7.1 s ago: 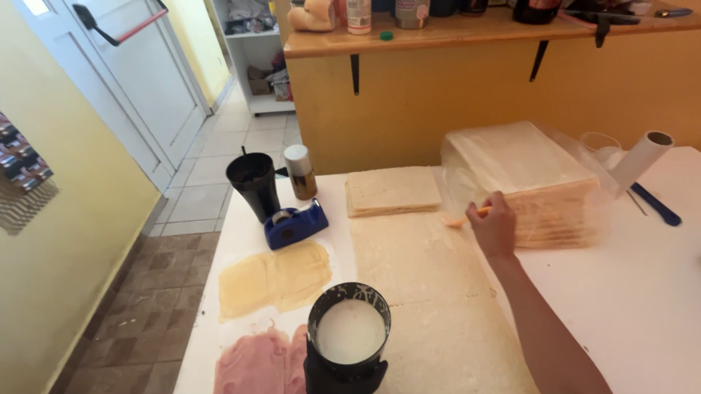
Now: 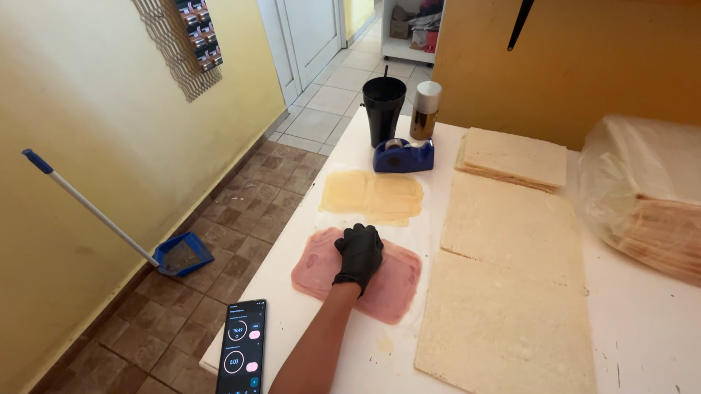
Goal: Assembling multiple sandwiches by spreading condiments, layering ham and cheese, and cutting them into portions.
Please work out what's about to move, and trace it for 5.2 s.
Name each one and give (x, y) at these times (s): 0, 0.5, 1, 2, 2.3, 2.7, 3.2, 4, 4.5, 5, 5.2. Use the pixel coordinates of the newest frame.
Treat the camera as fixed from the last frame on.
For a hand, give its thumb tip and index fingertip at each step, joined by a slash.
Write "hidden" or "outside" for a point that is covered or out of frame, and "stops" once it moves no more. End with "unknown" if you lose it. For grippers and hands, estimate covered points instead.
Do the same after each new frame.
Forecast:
ham slice: (389, 282) (389, 282) (385, 285) (390, 279) (394, 280) (402, 280) (469, 295) (527, 285) (534, 269) (533, 265) (535, 270)
left hand: (379, 245)/(371, 245) (383, 246)/(377, 242) (376, 247)/(368, 253) (372, 258)/(392, 253) (382, 264)/(391, 268) (388, 260)/(390, 251) (449, 293)/(453, 253) (484, 257)/(471, 245) (488, 247)/(471, 250) (482, 255)/(495, 233) (483, 253)/(484, 241)

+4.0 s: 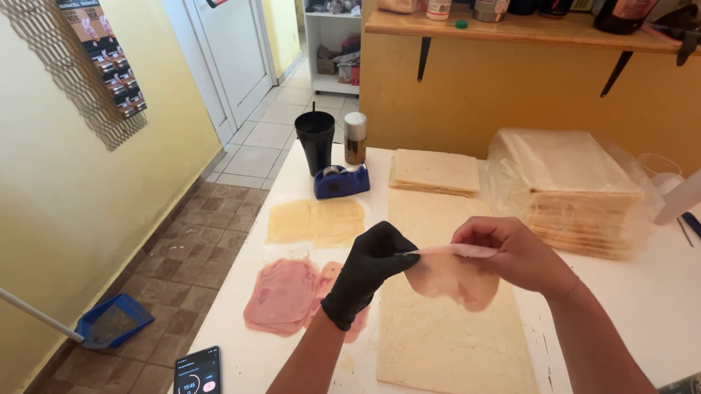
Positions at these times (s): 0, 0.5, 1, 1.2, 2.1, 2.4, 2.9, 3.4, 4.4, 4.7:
ham slice: (451, 275) (451, 255) (445, 246) (447, 248) (433, 234) (433, 229) (422, 264) (416, 286) (409, 264) (409, 264)
left hand: (416, 259)/(405, 250) (419, 249)/(406, 255) (414, 257)/(422, 236) (415, 255)/(413, 244) (407, 254)/(399, 243) (402, 244)/(397, 236) (401, 266)/(400, 259) (396, 278)/(396, 274) (350, 249)/(349, 246) (344, 274)/(340, 267)
right hand: (454, 254)/(450, 252) (470, 233)/(465, 247) (474, 230)/(469, 245) (476, 233)/(473, 248) (475, 234)/(473, 248) (479, 236)/(477, 248) (463, 276)/(460, 275) (444, 293)/(446, 291) (468, 270)/(477, 270) (475, 272)/(481, 274)

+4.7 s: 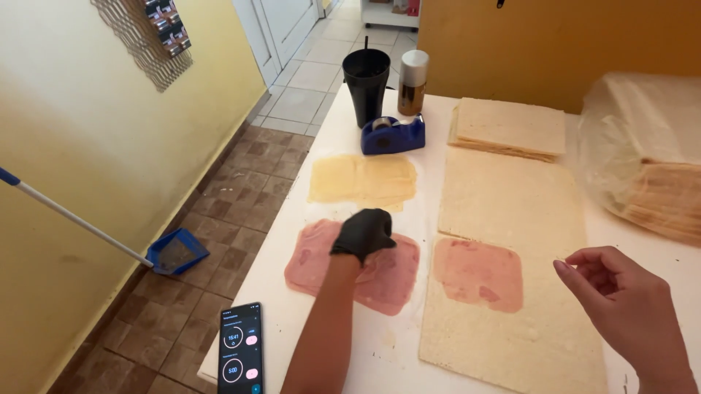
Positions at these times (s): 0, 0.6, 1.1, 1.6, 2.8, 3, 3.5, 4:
ham slice: (388, 275) (397, 277) (397, 288) (507, 338) (589, 341) (591, 339) (617, 353) (600, 348)
left hand: (390, 244)/(385, 234) (388, 242)/(387, 246) (390, 254)/(388, 262) (459, 240)/(453, 230) (501, 272)/(493, 280) (508, 289)/(495, 283) (507, 277)/(500, 284) (512, 297)/(500, 291)
right hand: (559, 270)/(567, 272) (563, 276)/(573, 272) (429, 287)/(431, 247) (474, 261)/(467, 271) (528, 256)/(504, 268) (528, 256)/(503, 266) (529, 262)/(509, 274) (527, 262)/(506, 275)

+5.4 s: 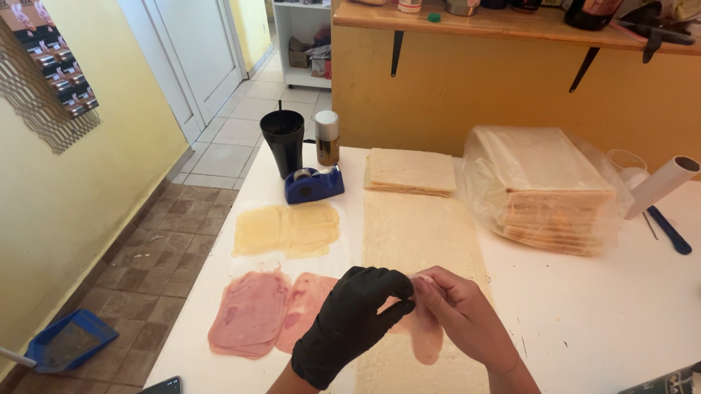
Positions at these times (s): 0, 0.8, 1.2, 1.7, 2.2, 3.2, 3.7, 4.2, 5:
ham slice: (425, 323) (422, 311) (421, 316) (448, 349) (486, 294) (470, 308) stops
ham slice: (306, 308) (306, 308) (306, 308) (306, 308) (306, 308) (306, 308) (306, 308) (306, 308) (319, 317)
left hand: (409, 298)/(405, 302) (387, 283)/(398, 275) (393, 275)/(402, 269) (434, 333)/(446, 302) (475, 284)/(473, 266) (450, 336)/(460, 338) (457, 351)/(459, 334) (312, 274)/(319, 264) (296, 287)/(290, 289)
right hand: (419, 282)/(407, 297) (419, 305)/(425, 295) (428, 295)/(429, 308) (445, 320)/(439, 329) (509, 282)/(505, 273) (503, 348)/(488, 338) (506, 356)/(484, 345) (467, 339)/(458, 328) (461, 364)/(451, 348)

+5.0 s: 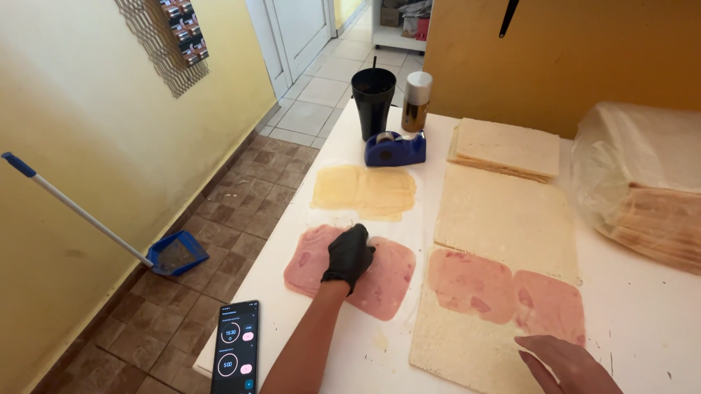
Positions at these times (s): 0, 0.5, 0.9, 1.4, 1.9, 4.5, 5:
ham slice: (382, 278) (387, 296) (420, 325) (467, 361) (463, 349) (463, 342) (463, 342)
left hand: (364, 246)/(358, 247) (384, 283)/(381, 291) (404, 329)/(398, 291) (437, 317)/(441, 321) (454, 305)/(457, 298) unknown
right hand: (527, 360)/(518, 341) (387, 291)/(380, 264) (412, 298)/(408, 300) (502, 351)/(497, 351) (501, 336)/(506, 345) outside outside

